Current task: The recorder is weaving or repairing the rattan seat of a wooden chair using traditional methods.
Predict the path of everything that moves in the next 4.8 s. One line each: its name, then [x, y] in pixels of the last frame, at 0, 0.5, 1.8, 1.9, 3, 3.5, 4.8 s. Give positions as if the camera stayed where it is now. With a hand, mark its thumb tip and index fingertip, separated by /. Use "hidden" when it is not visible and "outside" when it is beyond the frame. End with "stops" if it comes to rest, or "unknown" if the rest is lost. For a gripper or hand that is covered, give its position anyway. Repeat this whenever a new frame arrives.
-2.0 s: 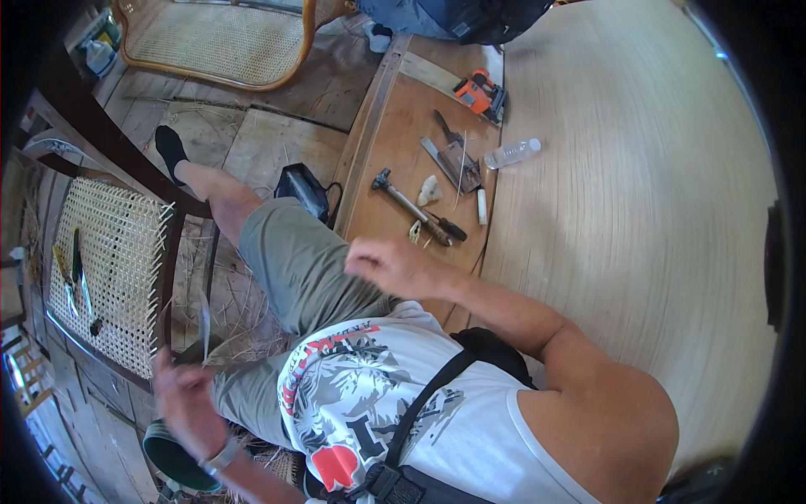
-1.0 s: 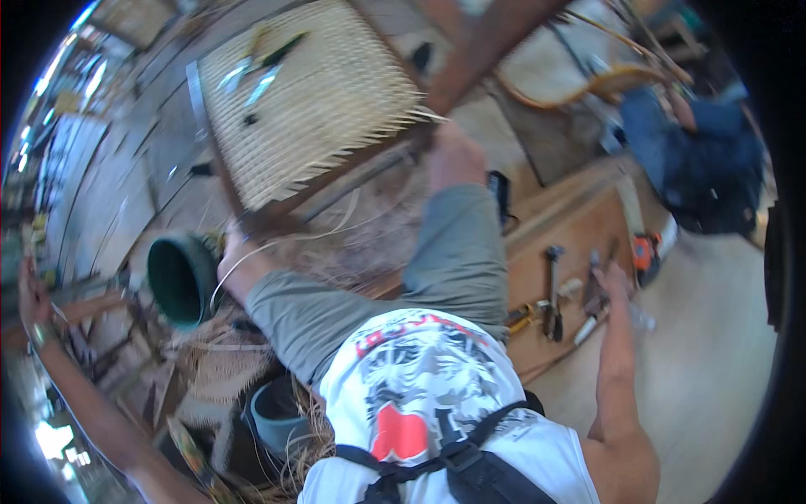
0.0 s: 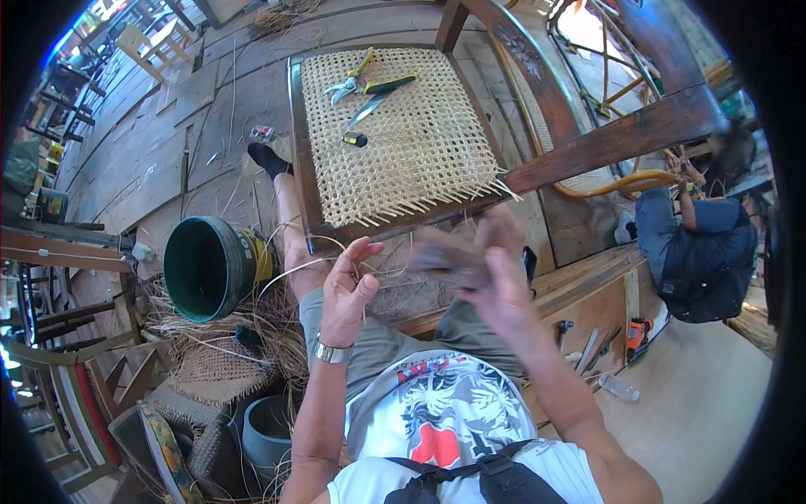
wooden block with blades: [447, 261] [426, 221] [346, 150] [349, 153] [395, 169] stops
awl with dark round handle: hidden hidden [554, 385] [554, 387] [467, 186] [451, 184] hidden
left hand: [368, 266]/[367, 243] [386, 187]/[392, 201] [358, 176]/[350, 117] [365, 182]/[355, 121] [397, 187]/[369, 131] [399, 182]/[368, 130] [400, 180]/[375, 134]
right hand: [503, 253]/[472, 248] [459, 230]/[435, 236] [549, 394]/[554, 386] [551, 397]/[557, 386] [456, 188]/[468, 179] [440, 188]/[451, 179] [386, 116]/[387, 105]

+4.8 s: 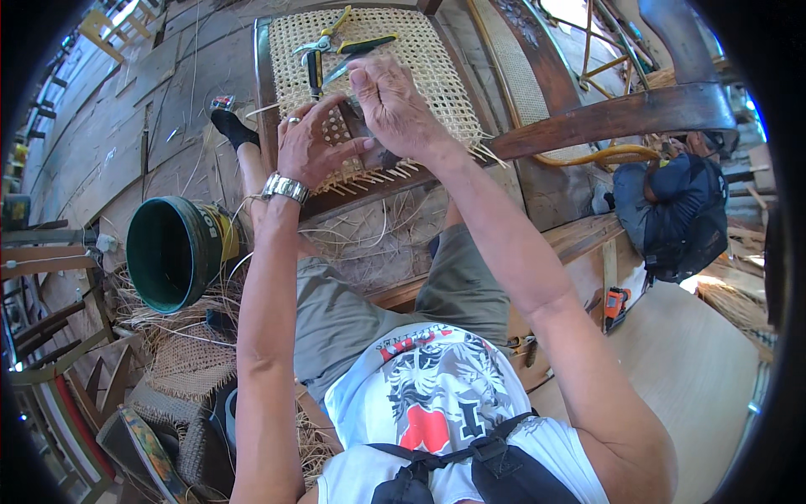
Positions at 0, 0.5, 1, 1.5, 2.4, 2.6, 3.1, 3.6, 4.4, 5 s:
flat metal knife: [338, 69] [338, 69] [338, 69] [338, 69] [338, 69] [338, 69] [338, 69] [349, 57] [289, 46] hidden
long rattan strand: hidden hidden [328, 241] [394, 138] [364, 66] [332, 10] [372, 106] [372, 112] [370, 86] [395, 84]
left hand: [368, 148]/[339, 100] [369, 144]/[348, 96] [296, 205]/[309, 191] [319, 42]/[323, 41] [336, 31]/[340, 28] outside [302, 75]/[286, 74] [312, 78]/[305, 70] [296, 56]/[295, 57] [319, 61]/[286, 46]
right hand: [353, 78]/[354, 67] [474, 73]/[435, 72] [502, 209]/[482, 214] [489, 196]/[477, 200] [396, 102]/[396, 101] [437, 165]/[440, 164] [410, 150]/[412, 145] [406, 149]/[408, 146] [408, 156]/[412, 153] [422, 155]/[426, 150]

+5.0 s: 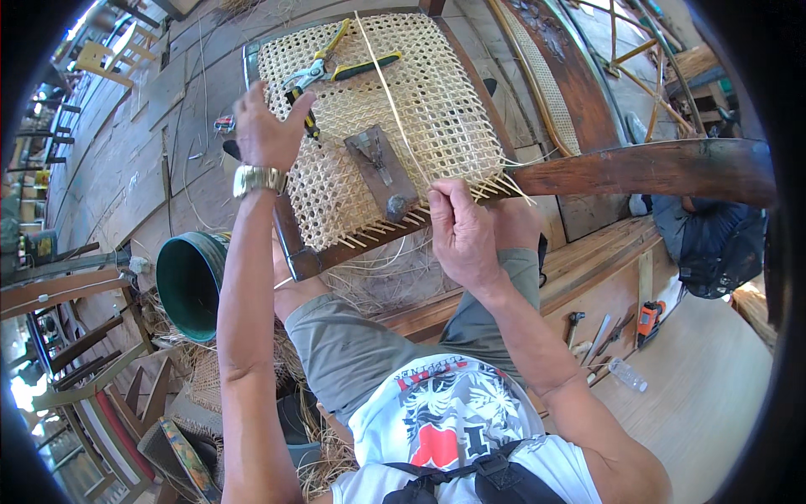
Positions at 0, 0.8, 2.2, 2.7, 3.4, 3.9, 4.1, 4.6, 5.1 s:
wooden block with blades: [380, 170] [382, 112] [381, 169] stops
flat metal knife: hidden hidden [311, 143] [319, 131] [301, 207] [292, 265] [289, 267] [295, 272] [290, 264]
long rattan strand: [397, 116] [445, 115] [385, 153] [368, 132] [359, 122] stops
left hand: [310, 94]/[271, 81] [394, 132]/[360, 82] [346, 103]/[344, 107] [355, 100]/[359, 109] [342, 112]/[341, 125] [349, 163]/[345, 165] [363, 170]/[353, 175] [366, 164]/[349, 165] [362, 176]/[353, 173]
right hand: [433, 199]/[438, 192] [473, 202]/[471, 202] [419, 196]/[424, 196] [415, 223]/[422, 216] [406, 224]/[402, 231] [408, 221]/[406, 223] [410, 220]/[406, 224] [405, 204]/[404, 221] [404, 209]/[400, 230]

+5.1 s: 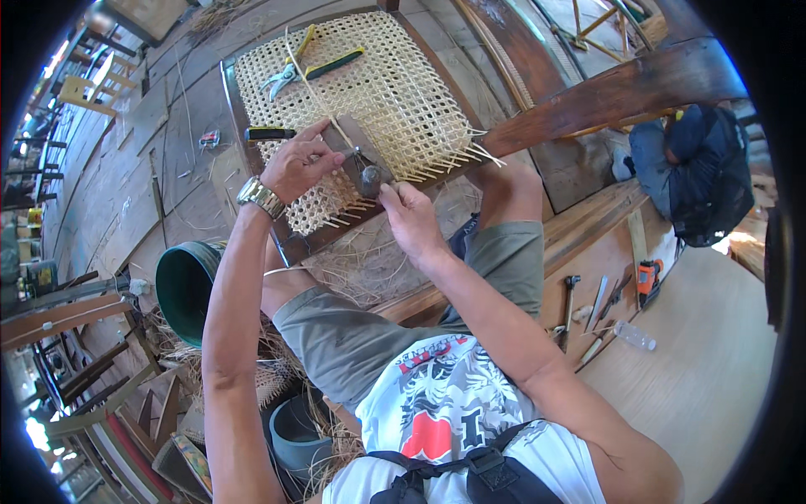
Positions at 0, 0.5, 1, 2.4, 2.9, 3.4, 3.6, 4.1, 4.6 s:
long rattan strand: [330, 116] [332, 142] [334, 137] [434, 260] [436, 240] [420, 237] [436, 256] [403, 210] [448, 236]
right hand: [383, 190]/[383, 211] [388, 195]/[398, 185] [387, 199]/[392, 198] [408, 206]/[413, 209] [494, 286]/[499, 292] [426, 193]/[421, 192] [402, 184]/[402, 193] [419, 218]/[432, 233] [534, 272]/[533, 237]

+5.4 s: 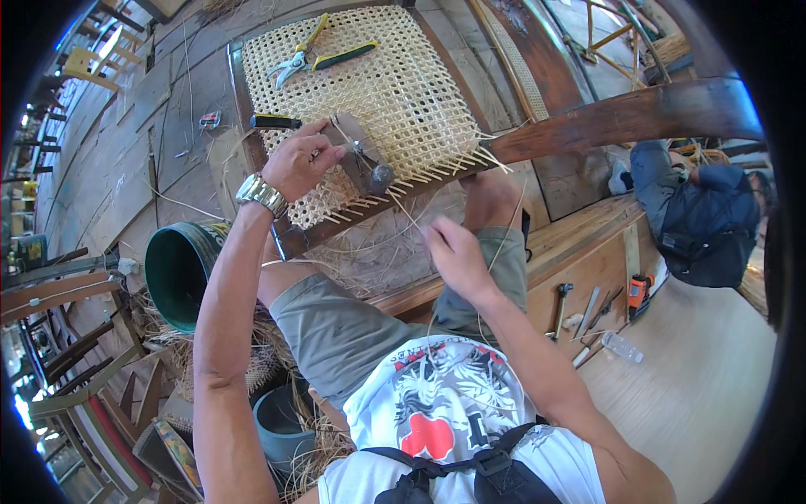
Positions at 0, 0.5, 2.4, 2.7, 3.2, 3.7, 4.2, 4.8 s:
long rattan strand: [409, 217] [440, 253] [408, 233] [415, 217] [437, 258] [397, 194] [417, 215] [570, 239]
left hand: [341, 153]/[330, 155] [342, 153]/[331, 154] [339, 153]/[330, 153] [339, 153]/[328, 155] [343, 150]/[333, 152] [340, 151]/[331, 151] [341, 152]/[331, 153] [303, 153]/[305, 153]
right hand: [427, 229]/[432, 238] [511, 214]/[515, 193] [392, 192]/[397, 204] [442, 248]/[444, 247] [538, 321]/[542, 290] [401, 192]/[414, 206] [448, 242]/[452, 257] [530, 306]/[528, 310]

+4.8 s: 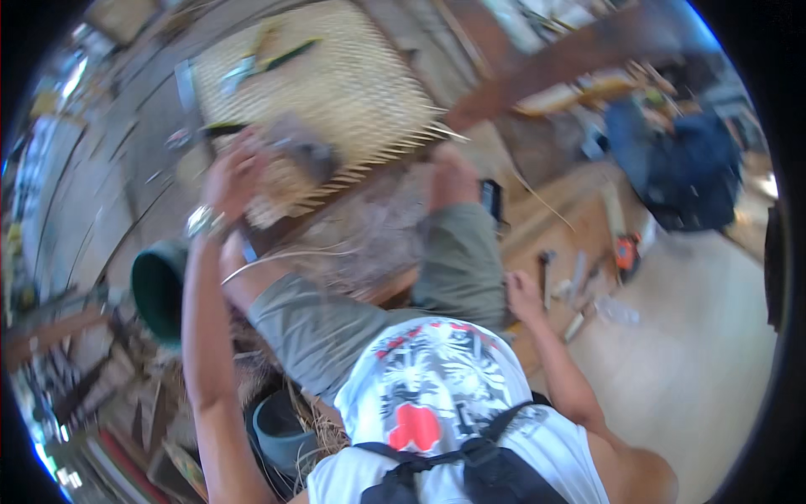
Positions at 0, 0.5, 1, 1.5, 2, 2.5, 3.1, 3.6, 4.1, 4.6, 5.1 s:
flat metal knife: [247, 247] [238, 311] [236, 385] [451, 249] [230, 346] [233, 324] [220, 349] [297, 297] [188, 324] [241, 299] [314, 268]
long rattan strand: [542, 202] [528, 190] [531, 178] [481, 220] [398, 262] [408, 289] [387, 253] [350, 289] [348, 264] [249, 192] [363, 272]
left hand: [253, 159]/[256, 159] [327, 359]/[317, 343] [265, 379]/[255, 372] [466, 242]/[481, 255] [242, 359]/[243, 360] [258, 323]/[246, 312] [239, 347]/[243, 352] [314, 298]/[312, 297] [202, 317]/[199, 321] [52, 293]/[44, 289] [336, 260]/[350, 261]
right hand: [510, 275]/[509, 280] [560, 248]/[572, 239] [564, 216]/[565, 214] [490, 180]/[488, 167] [575, 155]/[578, 153] [509, 185]/[503, 178] [560, 160]/[561, 156] [390, 281]/[384, 269] [525, 208]/[530, 210] [461, 222]/[453, 234] [392, 282]/[390, 277]

